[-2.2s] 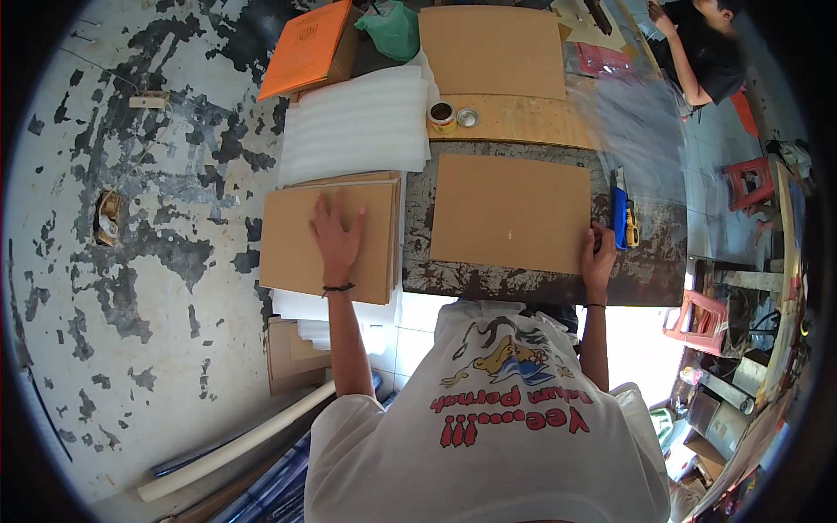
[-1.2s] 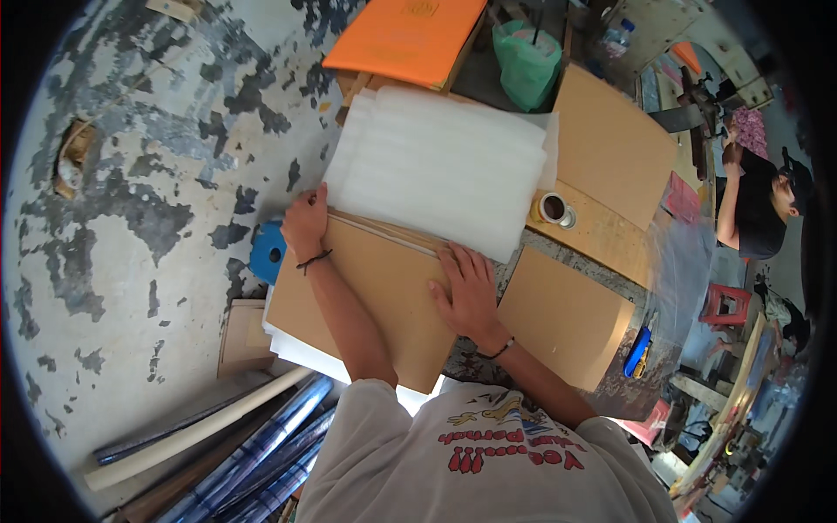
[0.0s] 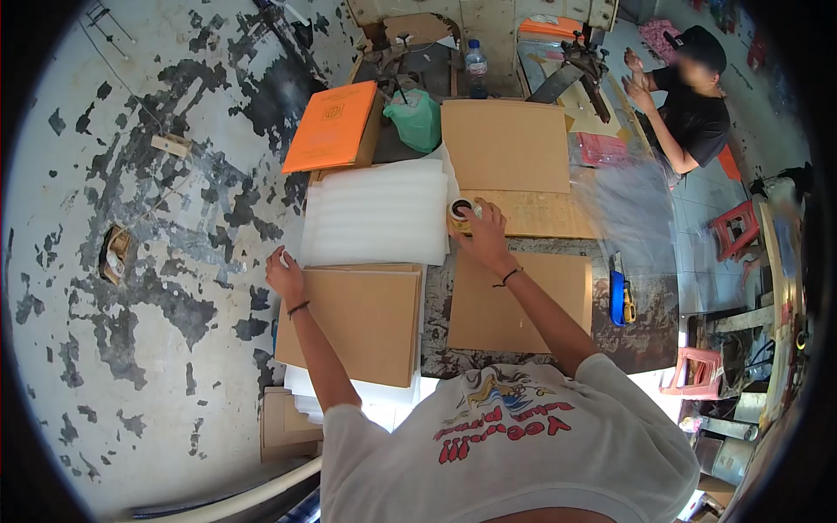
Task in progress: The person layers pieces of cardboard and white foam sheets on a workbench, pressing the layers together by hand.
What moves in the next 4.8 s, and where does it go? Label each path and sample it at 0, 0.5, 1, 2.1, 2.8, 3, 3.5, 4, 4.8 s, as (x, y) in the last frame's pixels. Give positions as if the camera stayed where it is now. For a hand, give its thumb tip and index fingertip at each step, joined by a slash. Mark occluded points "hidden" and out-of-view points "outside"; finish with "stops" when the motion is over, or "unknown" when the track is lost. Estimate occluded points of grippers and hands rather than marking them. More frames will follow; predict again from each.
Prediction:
left hand: (291, 252)/(285, 244) (394, 313)/(376, 295) (398, 311)/(378, 294) unknown
right hand: (453, 232)/(460, 208) (466, 230)/(469, 207) (463, 229)/(470, 209) (504, 146)/(463, 165) (489, 252)/(479, 251) (479, 276)/(474, 262) (481, 302)/(478, 282) (487, 297)/(480, 284) (464, 208)/(469, 204)

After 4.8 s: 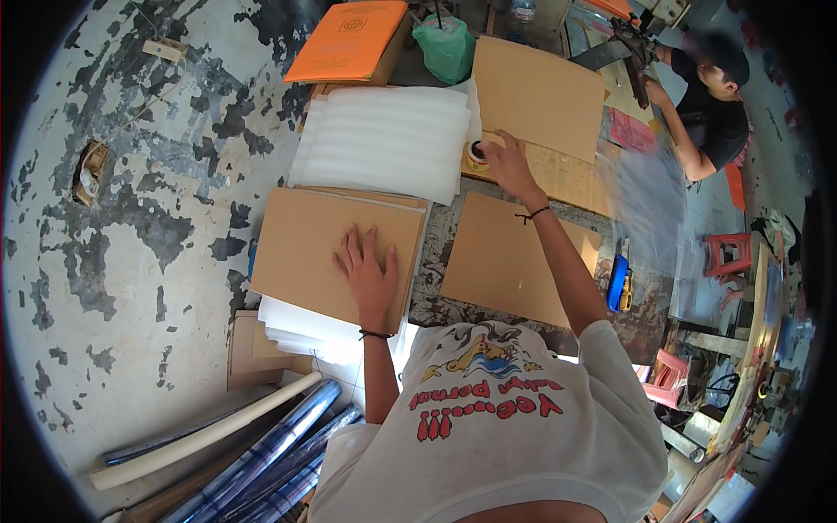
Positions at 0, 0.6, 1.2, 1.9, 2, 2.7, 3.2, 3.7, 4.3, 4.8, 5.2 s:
right hand: (479, 152)/(483, 148) (612, 46)/(539, 37) (536, 257)/(530, 245) (582, 266)/(584, 250) (581, 266)/(584, 249) (554, 262)/(554, 248) (472, 176)/(480, 154) (531, 103)/(504, 106) (594, 138)/(537, 110) (490, 294)/(469, 276) (554, 312)/(545, 291)

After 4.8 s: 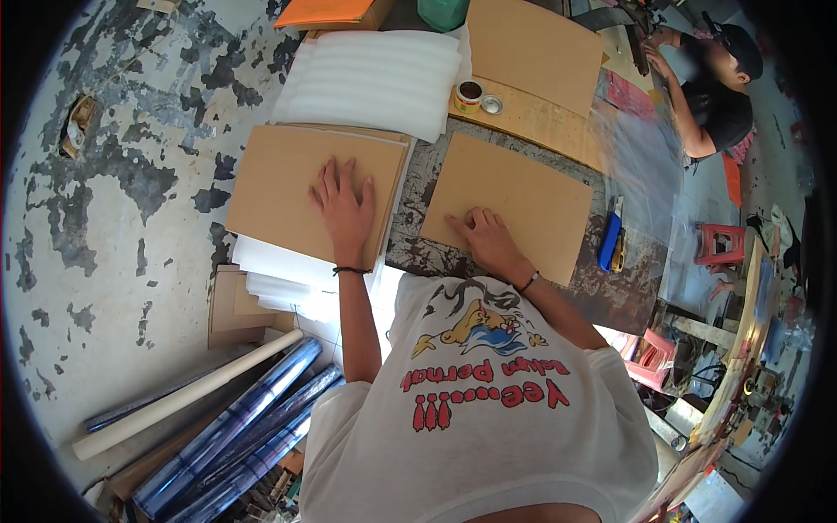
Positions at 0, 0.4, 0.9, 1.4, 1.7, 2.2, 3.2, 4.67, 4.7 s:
white foam sheet: (369, 82) (369, 82) (369, 82) (369, 82) (369, 82) (369, 82) (369, 77) (601, 143) (600, 147)
right hand: (474, 240)/(452, 219) (542, 265)/(533, 241) (564, 283)/(561, 257) (564, 289)/(560, 262) (558, 291)/(557, 273) (561, 245)/(565, 234) (543, 234)/(549, 224) (593, 243)/(591, 220) (618, 245)/(610, 218)

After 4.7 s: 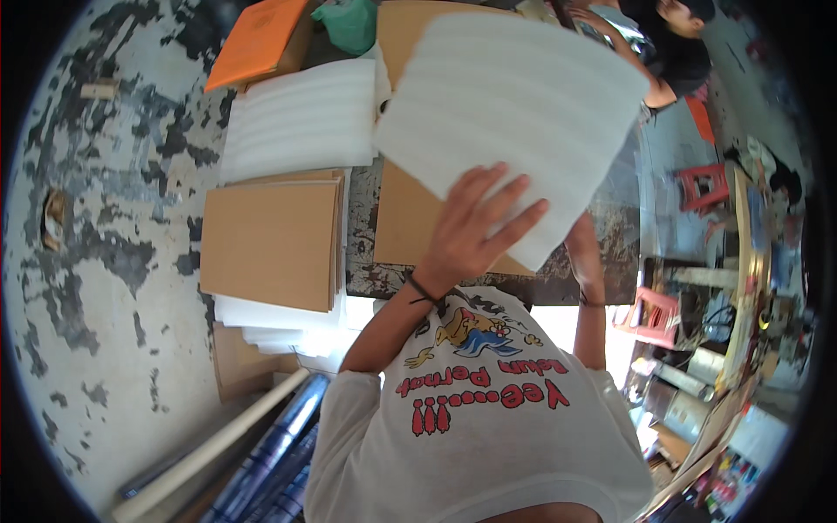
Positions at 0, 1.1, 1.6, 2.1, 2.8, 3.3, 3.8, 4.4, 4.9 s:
white foam sheet: (510, 131) (462, 213) stops
left hand: (516, 230)/(540, 205) (390, 201)/(380, 187) (389, 199)/(378, 188) (389, 199)/(379, 188) (389, 201)/(379, 188) (390, 200)/(381, 188) (413, 210)/(398, 188) (429, 220)/(410, 190) (428, 221)/(413, 188)
right hand: (576, 222)/(565, 195) (528, 217)/(551, 194) (525, 216)/(546, 197) (524, 214)/(545, 198) (524, 213)/(544, 197) (524, 212)/(545, 196) (525, 213)/(539, 197) (528, 214)/(538, 197) (513, 223)/(516, 203)

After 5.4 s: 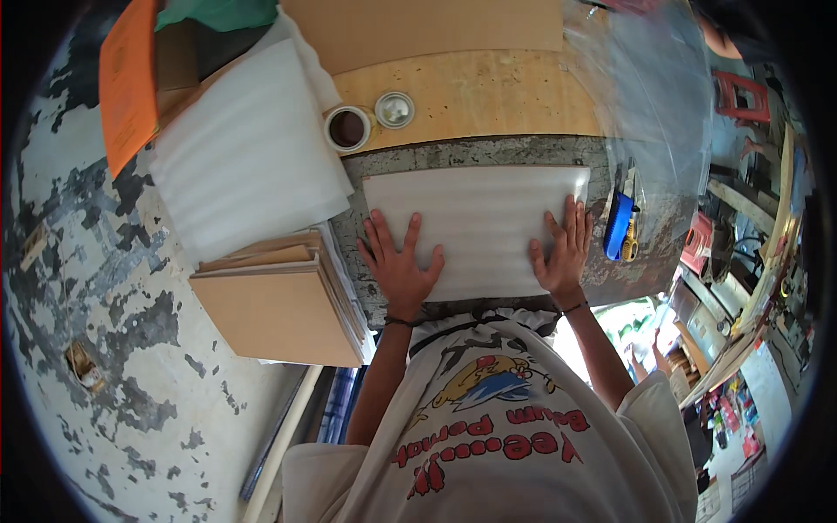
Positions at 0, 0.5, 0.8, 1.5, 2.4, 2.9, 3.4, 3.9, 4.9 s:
left hand: (434, 248)/(415, 214) (432, 232)/(412, 201) (426, 219)/(403, 189) (436, 194)/(417, 158) (435, 184)/(416, 151) (435, 196)/(415, 163) (426, 238)/(403, 207) (426, 237)/(403, 206) (404, 254)/(376, 232)
right hand: (534, 239)/(547, 211) (535, 226)/(550, 199) (520, 206)/(537, 179) (440, 194)/(429, 168) (547, 143)/(564, 119) unknown

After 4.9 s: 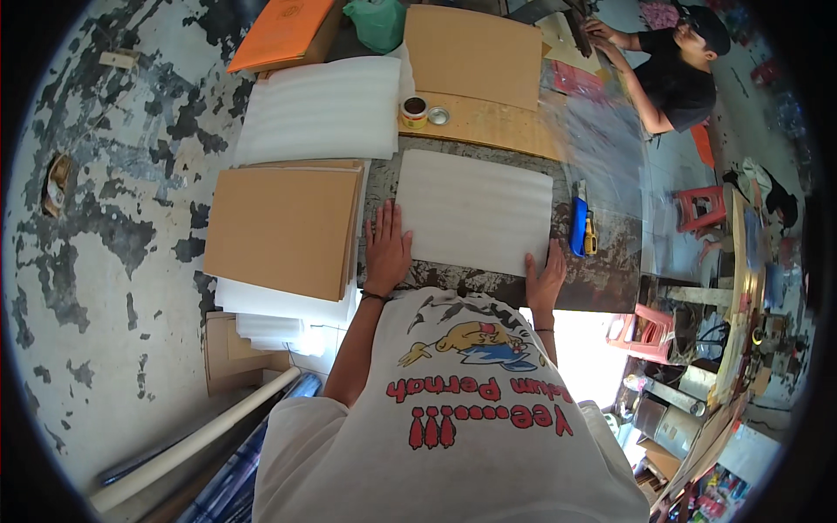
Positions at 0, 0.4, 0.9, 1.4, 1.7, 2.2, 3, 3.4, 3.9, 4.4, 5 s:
brown cardboard sheet: hidden hidden (444, 114) (250, 233) (271, 225) (289, 201) stops
white foam sheet: (475, 212) (477, 214) (448, 175) hidden hidden hidden hidden hidden hidden hidden hidden
left hand: (410, 234)/(396, 206) (405, 211)/(390, 199) (330, 199)/(326, 182) (169, 256)/(171, 242) (206, 255)/(199, 254) (223, 245)/(206, 245) (444, 239)/(446, 217) unknown
right hand: (533, 256)/(558, 240) (545, 240)/(555, 236) (543, 209)/(543, 193) (332, 216)/(311, 217) (349, 227)/(331, 231) (412, 219)/(414, 215) (479, 244)/(480, 241) (477, 245)/(479, 242) (480, 241)/(481, 238) (483, 243)/(482, 240) (494, 225)/(496, 229)

